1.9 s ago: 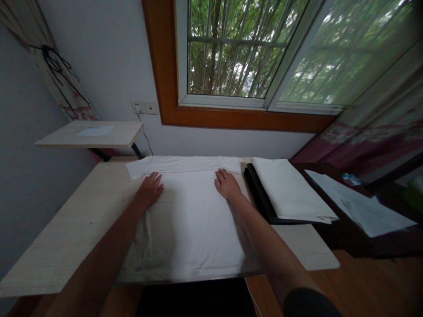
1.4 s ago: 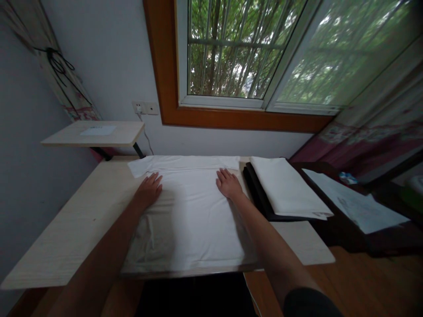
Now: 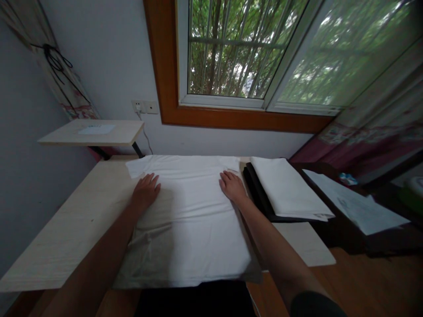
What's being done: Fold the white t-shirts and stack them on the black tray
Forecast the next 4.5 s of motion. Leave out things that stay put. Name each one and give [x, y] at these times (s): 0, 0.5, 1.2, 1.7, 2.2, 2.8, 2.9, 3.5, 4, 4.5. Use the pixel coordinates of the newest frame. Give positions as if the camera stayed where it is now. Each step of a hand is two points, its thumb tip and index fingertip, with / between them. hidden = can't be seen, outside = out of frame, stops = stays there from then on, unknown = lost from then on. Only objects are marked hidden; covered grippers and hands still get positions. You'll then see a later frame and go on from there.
white t-shirt: [189, 211] [190, 200] [190, 199] [189, 198] [189, 185] [187, 188] [186, 188] [189, 189] stops
left hand: [160, 185]/[159, 177] [161, 175]/[160, 168] [155, 185]/[157, 178] [153, 199]/[157, 189] [157, 179]/[160, 172] [149, 185]/[151, 177] [147, 190]/[149, 182] [138, 236]/[143, 228] [131, 232]/[134, 229] [128, 236]/[132, 234]
right hand: [222, 181]/[221, 174] [220, 173]/[220, 166] [223, 181]/[222, 173] [225, 193]/[222, 184] [222, 179]/[221, 172] [224, 180]/[222, 175] [225, 184]/[223, 179] [239, 227]/[237, 220] [247, 224]/[239, 217] [252, 224]/[246, 222]

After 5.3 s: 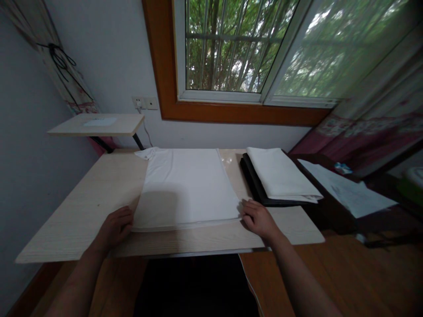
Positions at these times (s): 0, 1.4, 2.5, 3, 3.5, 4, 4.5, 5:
white t-shirt: [186, 183] [187, 191] [186, 199] [185, 209] [185, 209] [180, 210] stops
left hand: [132, 223]/[129, 230] [139, 211]/[133, 221] [146, 204]/[145, 206] [147, 204]/[145, 209] [154, 201]/[154, 191] [142, 203]/[143, 191] [140, 198]/[140, 191] [157, 179]/[153, 172]
right hand: [246, 215]/[245, 220] [237, 205]/[234, 208] [232, 199]/[225, 199] [231, 203]/[225, 203] [226, 201]/[221, 199] [224, 191]/[218, 187] [229, 186]/[227, 183] [210, 179]/[209, 173]

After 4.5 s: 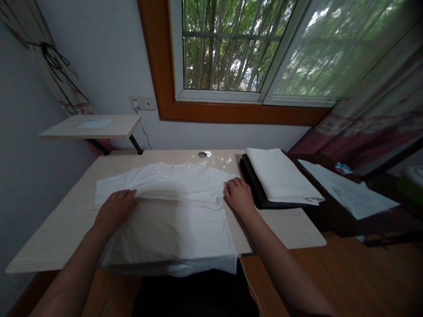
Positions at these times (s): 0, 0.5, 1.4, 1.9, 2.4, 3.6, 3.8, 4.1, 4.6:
left hand: [137, 201]/[137, 194] [154, 182]/[150, 174] [165, 176]/[160, 168] [163, 173]/[157, 165] [159, 172]/[156, 165] [165, 181]/[162, 172] [163, 178]/[159, 168] stops
right hand: [228, 188]/[226, 185] [208, 181]/[208, 174] [220, 173]/[219, 165] [200, 172]/[202, 163] unknown

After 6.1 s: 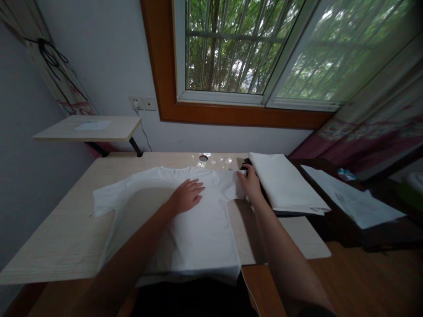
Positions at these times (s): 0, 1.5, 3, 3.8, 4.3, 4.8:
left hand: [199, 197]/[205, 190] [194, 187]/[198, 177] [188, 187]/[198, 182] [207, 184]/[210, 173] [208, 187]/[212, 176] [192, 182]/[194, 172]
right hand: [239, 173]/[243, 166] [224, 205]/[222, 196] [223, 207]/[218, 202] [226, 210]/[221, 206] [213, 222]/[206, 209] [215, 219]/[207, 209]

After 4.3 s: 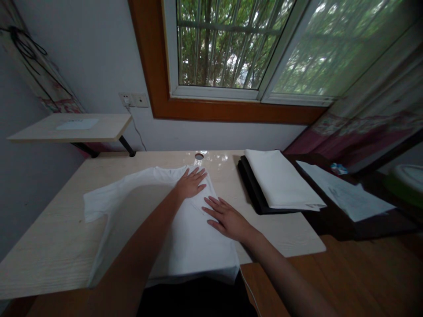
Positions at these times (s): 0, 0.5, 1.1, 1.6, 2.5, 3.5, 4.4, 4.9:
white t-shirt: [169, 221] [169, 222] [172, 222] [179, 223] [181, 219] [180, 218] stops
left hand: [204, 186]/[208, 175] [188, 181]/[190, 170] [158, 187]/[156, 178] [166, 190]/[161, 179] [163, 181]/[158, 171] [162, 182]/[161, 172] [163, 181]/[161, 171] [151, 180]/[152, 172]
right hand: [210, 222]/[202, 209] [212, 219]/[204, 209] [195, 188]/[199, 177] [202, 190]/[206, 177] [200, 184]/[207, 173] unknown

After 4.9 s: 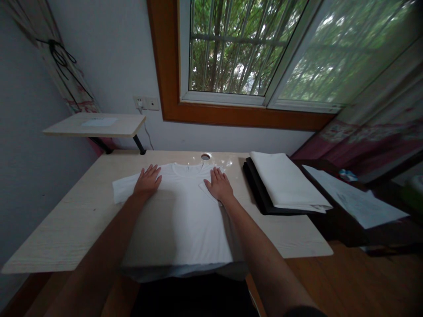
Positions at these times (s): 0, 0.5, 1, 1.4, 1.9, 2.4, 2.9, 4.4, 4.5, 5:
left hand: [160, 177]/[160, 169] [121, 185]/[117, 178] [120, 182]/[115, 181] [127, 171]/[120, 159] [156, 185]/[157, 168] [142, 204]/[142, 192] [140, 203]/[142, 193] [140, 204]/[140, 202] [140, 204]/[140, 203] [138, 205]/[143, 201]

